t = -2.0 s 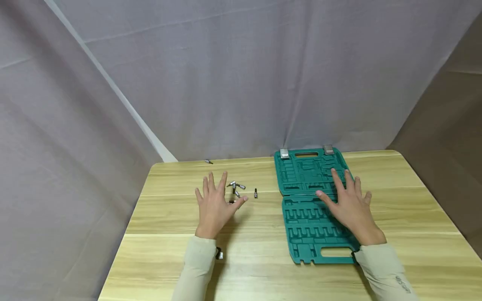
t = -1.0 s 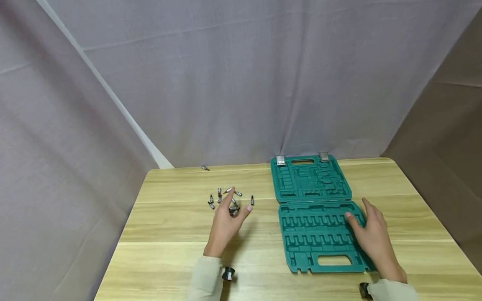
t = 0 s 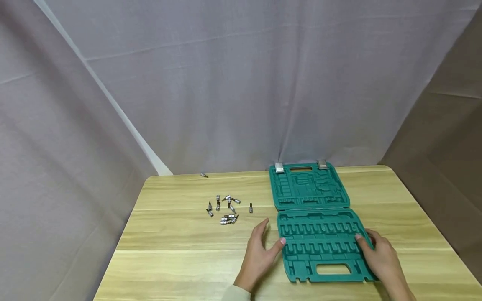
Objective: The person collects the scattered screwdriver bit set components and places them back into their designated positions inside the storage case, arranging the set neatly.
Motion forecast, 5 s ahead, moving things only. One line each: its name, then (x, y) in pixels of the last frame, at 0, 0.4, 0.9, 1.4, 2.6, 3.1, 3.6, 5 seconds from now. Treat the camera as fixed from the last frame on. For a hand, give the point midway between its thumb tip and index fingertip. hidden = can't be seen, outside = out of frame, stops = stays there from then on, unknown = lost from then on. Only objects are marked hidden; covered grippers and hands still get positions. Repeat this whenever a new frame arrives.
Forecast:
left hand: (284, 227) (293, 235) (293, 236) (291, 239) (296, 249) (296, 248) (290, 240) (290, 241)
right hand: (370, 229) (368, 229) (375, 233) (377, 237) stops

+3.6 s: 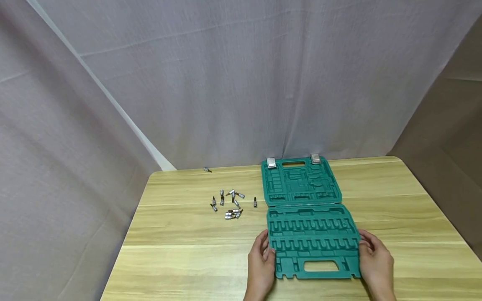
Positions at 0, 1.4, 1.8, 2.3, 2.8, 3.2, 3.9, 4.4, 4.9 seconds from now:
left hand: (279, 237) (279, 238) (279, 238) (279, 238) (279, 237) (278, 236) (278, 235) (270, 215) (265, 199)

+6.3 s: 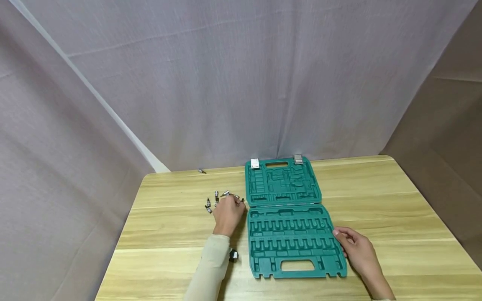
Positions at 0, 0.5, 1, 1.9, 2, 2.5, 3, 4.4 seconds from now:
silver socket bit with dark tip: (242, 201) (243, 197) (246, 205) (249, 220) (251, 221) (257, 225) stops
left hand: (248, 206) (249, 198) (254, 205) (257, 213) (258, 214) (266, 219) stops

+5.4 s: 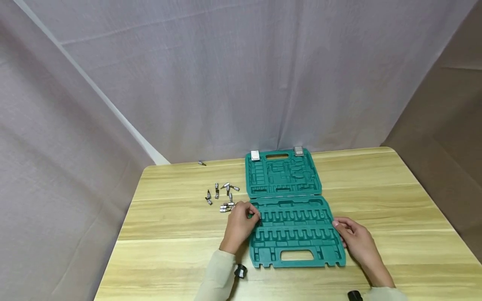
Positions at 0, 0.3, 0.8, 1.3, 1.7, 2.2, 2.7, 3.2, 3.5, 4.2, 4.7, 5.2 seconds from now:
silver socket bit with dark tip: (224, 211) (224, 211) (224, 211) (224, 211) (223, 209) (222, 209) (219, 209) (215, 209) (215, 210) (244, 224) (245, 219) (253, 217)
silver socket bit with dark tip: hidden hidden (235, 206) (235, 206) (235, 206) (235, 207) (236, 209) (239, 217) (239, 217) hidden hidden hidden
left hand: (267, 214) (261, 207) (245, 206) (234, 209) (233, 208) (230, 209) (230, 212) (229, 211) (229, 211) (249, 219) (252, 215) (260, 211)

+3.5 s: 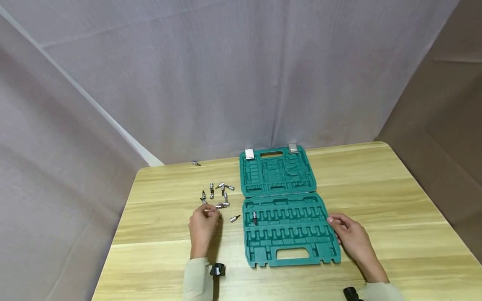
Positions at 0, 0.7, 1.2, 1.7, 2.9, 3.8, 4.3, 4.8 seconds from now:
silver socket bit with dark tip: (210, 211) (239, 224) (240, 219) (248, 217) (261, 216) stops
left hand: (224, 211) (244, 218) (247, 215) (255, 211) (271, 211) (269, 211) (267, 211) (260, 202)

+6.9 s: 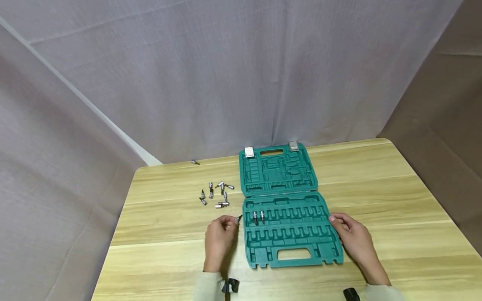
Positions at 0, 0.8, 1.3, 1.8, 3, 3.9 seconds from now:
silver socket bit with dark tip: (238, 219) (233, 215) (235, 213) (246, 212) (264, 215) (271, 215)
left hand: (244, 221) (240, 212) (244, 208) (254, 207) (273, 211) (279, 211)

